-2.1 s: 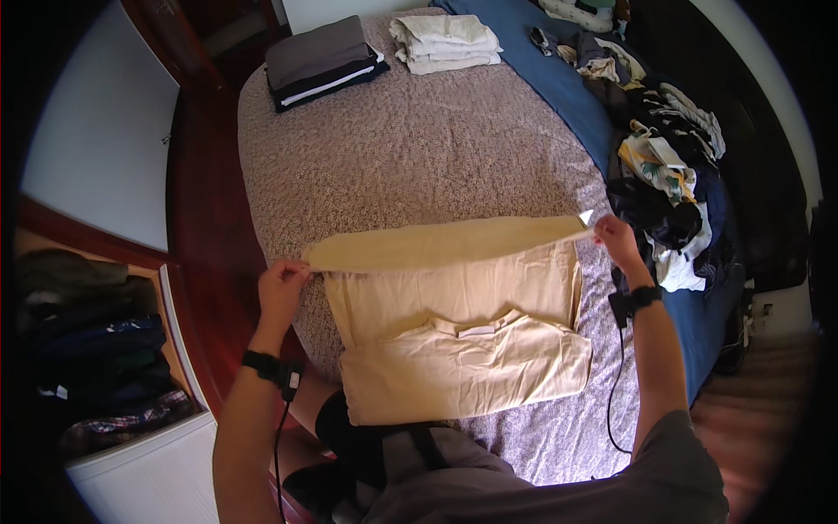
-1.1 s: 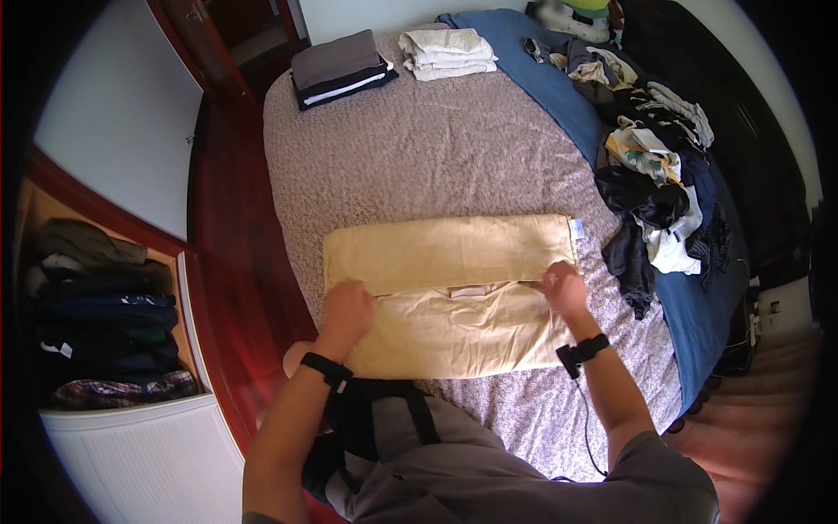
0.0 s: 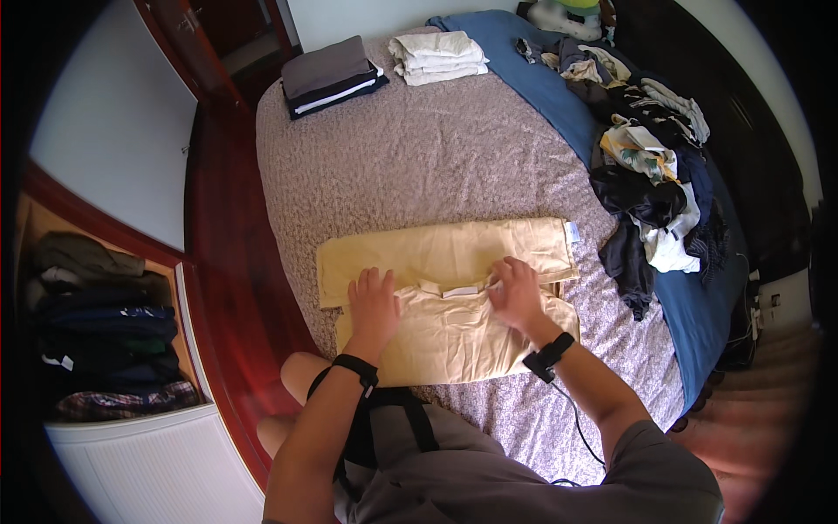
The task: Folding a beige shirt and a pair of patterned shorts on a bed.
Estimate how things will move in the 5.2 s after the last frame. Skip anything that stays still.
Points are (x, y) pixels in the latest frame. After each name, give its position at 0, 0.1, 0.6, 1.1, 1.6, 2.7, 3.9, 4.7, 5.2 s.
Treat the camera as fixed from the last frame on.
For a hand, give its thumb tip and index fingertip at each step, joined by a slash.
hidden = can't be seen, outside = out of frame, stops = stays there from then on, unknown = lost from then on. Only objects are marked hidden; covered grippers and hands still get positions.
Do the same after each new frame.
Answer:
beige T-shirt: (448, 299) (448, 298) (450, 300) (446, 300) (445, 300) (457, 298) (455, 325) stops
left hand: (399, 300)/(391, 274) (407, 302)/(399, 272) (388, 290)/(373, 259) (333, 272)/(315, 264) (337, 304)/(348, 307) (342, 251)/(344, 243) (333, 363)/(339, 354) (337, 293)/(333, 299) (419, 301)/(407, 272)
right hand: (492, 290)/(496, 266) (473, 299)/(481, 269) (500, 260)/(509, 230) (444, 303)/(454, 267) (430, 310)/(442, 275) (550, 227)/(549, 225) (571, 352)/(571, 342) (566, 273)/(569, 279) (487, 302)/(501, 271)

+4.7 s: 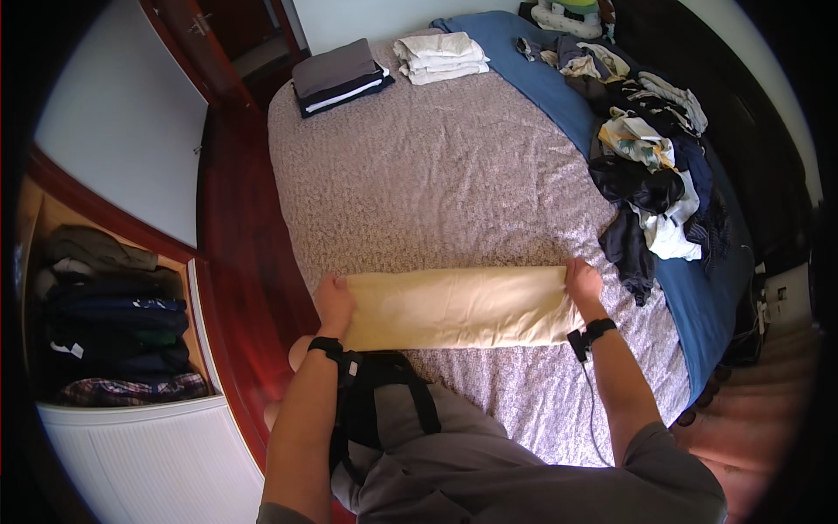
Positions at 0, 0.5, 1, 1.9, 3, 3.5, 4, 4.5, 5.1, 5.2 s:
beige T-shirt: (458, 308) (460, 308) (461, 305) (457, 305) (463, 307) (524, 298) (524, 306) (526, 306) (486, 290) (467, 288)
left hand: (347, 279)/(342, 285) (425, 286)/(414, 258) (385, 308)/(372, 274) (378, 328)/(365, 285) (356, 309)/(361, 302) (507, 310)/(499, 284) (473, 306)/(454, 296) (488, 288)/(481, 295) (448, 282)/(442, 273) (426, 282)/(416, 270)
right hand: (569, 262)/(572, 268) (490, 286)/(504, 258) (531, 299)/(548, 270) (525, 297)/(545, 269) (443, 317)/(463, 281) (525, 289)/(502, 281) (565, 294)/(578, 296) (568, 296)/(581, 287) (530, 282)/(526, 269) (515, 278)/(509, 265)

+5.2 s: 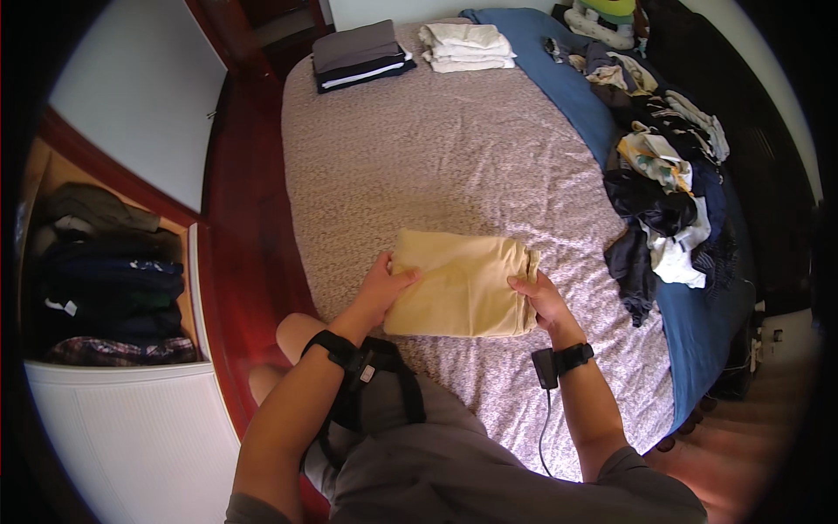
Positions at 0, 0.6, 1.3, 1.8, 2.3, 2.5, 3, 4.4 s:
beige T-shirt: (461, 284) (450, 301) (448, 301) (456, 302) (451, 299) (449, 294) (449, 248) (449, 248)
left hand: (420, 274)/(411, 261) (400, 269)/(408, 262) (412, 269)/(403, 270) (408, 269)/(402, 274) (405, 264)/(397, 276) (405, 255)/(397, 264) (387, 242)/(376, 221) (388, 284)/(386, 271)
right hand: (510, 281)/(506, 266) (485, 265)/(488, 256) (484, 246)/(495, 257) (506, 267)/(506, 271) (495, 273)/(505, 274) (498, 267)/(504, 269) (506, 251)/(524, 246) (485, 299)/(491, 278)

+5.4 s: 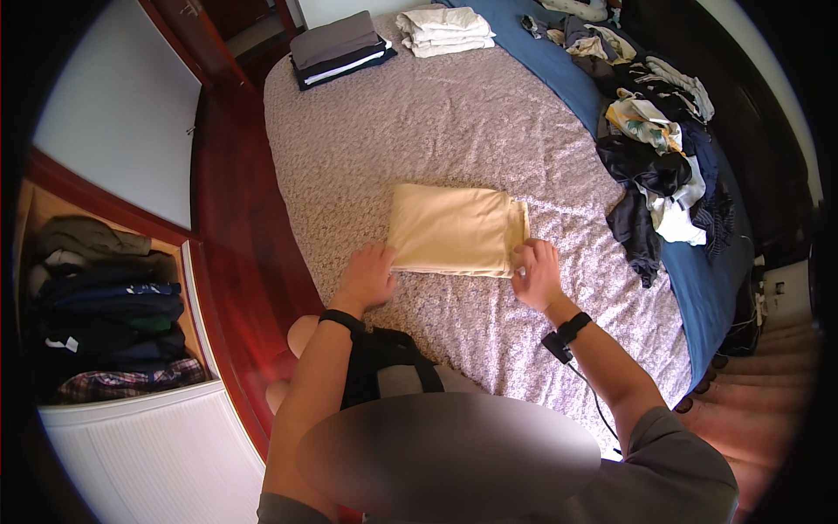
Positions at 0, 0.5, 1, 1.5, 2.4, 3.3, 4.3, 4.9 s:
left hand: (390, 271)/(392, 258) (394, 262)/(394, 245) (394, 261)/(396, 251) (392, 253)/(390, 251) (439, 253)/(427, 222) (420, 278)/(420, 285) (434, 284)/(432, 279) (429, 290)/(426, 278)
right hand: (519, 273)/(517, 255) (494, 269)/(489, 245) (495, 273)/(492, 253) (498, 213)/(504, 191) (458, 244)/(465, 210) (486, 262)/(496, 257) (499, 265)/(503, 256) (499, 269)/(503, 256)

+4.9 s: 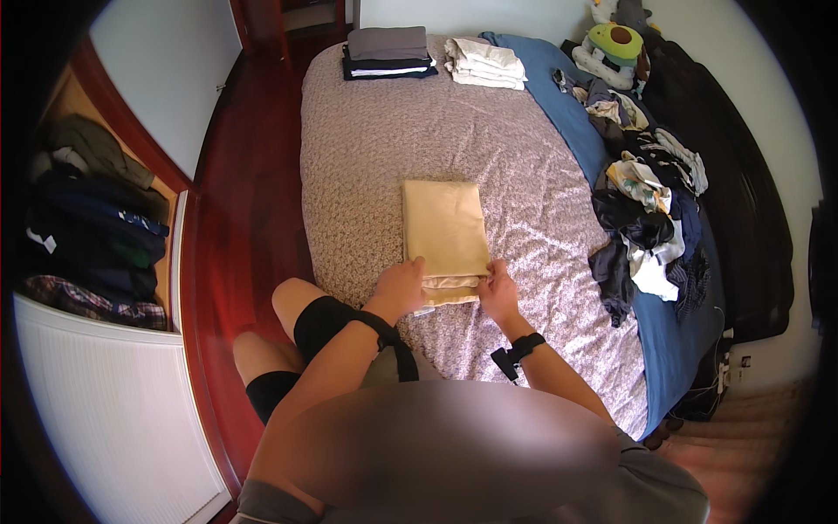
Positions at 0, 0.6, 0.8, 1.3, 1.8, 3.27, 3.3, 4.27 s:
beige T-shirt: (445, 240) (444, 240) (445, 241) (445, 240) (443, 240) (419, 240) stops
left hand: (416, 285)/(415, 274) (420, 297)/(411, 293) (424, 298)/(411, 284) (421, 306)/(411, 288) (420, 271)/(416, 277) (390, 270)/(393, 264) (388, 270)/(390, 265) (387, 264)/(382, 228)
right hand: (483, 280)/(489, 270) (470, 283)/(475, 276) (468, 283)/(467, 284) (472, 287)/(470, 290) (472, 217)/(466, 219) (474, 282)/(481, 270) (474, 282)/(480, 272) (447, 258)/(465, 227)

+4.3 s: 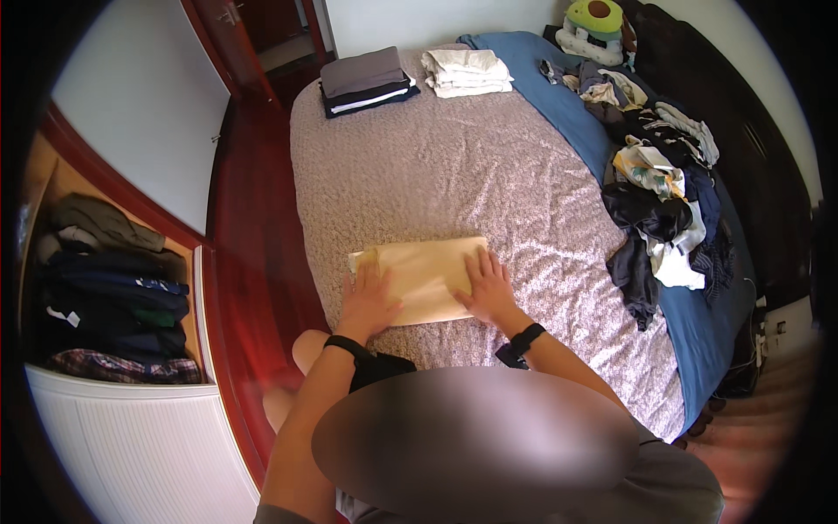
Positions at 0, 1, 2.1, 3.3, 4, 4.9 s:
beige T-shirt: (423, 279) (404, 250) (357, 129) (346, 97) (346, 97) (356, 111)
folded gray garment: (361, 71) (361, 71) (361, 71) (357, 69) (425, 36) (456, 55)
left hand: (398, 303)/(387, 268) (394, 278)/(403, 270) (341, 159)/(342, 162) (332, 93)/(333, 96) (297, 130)/(296, 129) (331, 160)/(337, 165)
right hand: (457, 288)/(471, 252) (493, 255)/(492, 255) (418, 141)/(422, 148) (382, 61)/(382, 61) (444, 19)/(439, 24) (404, 144)/(406, 153)

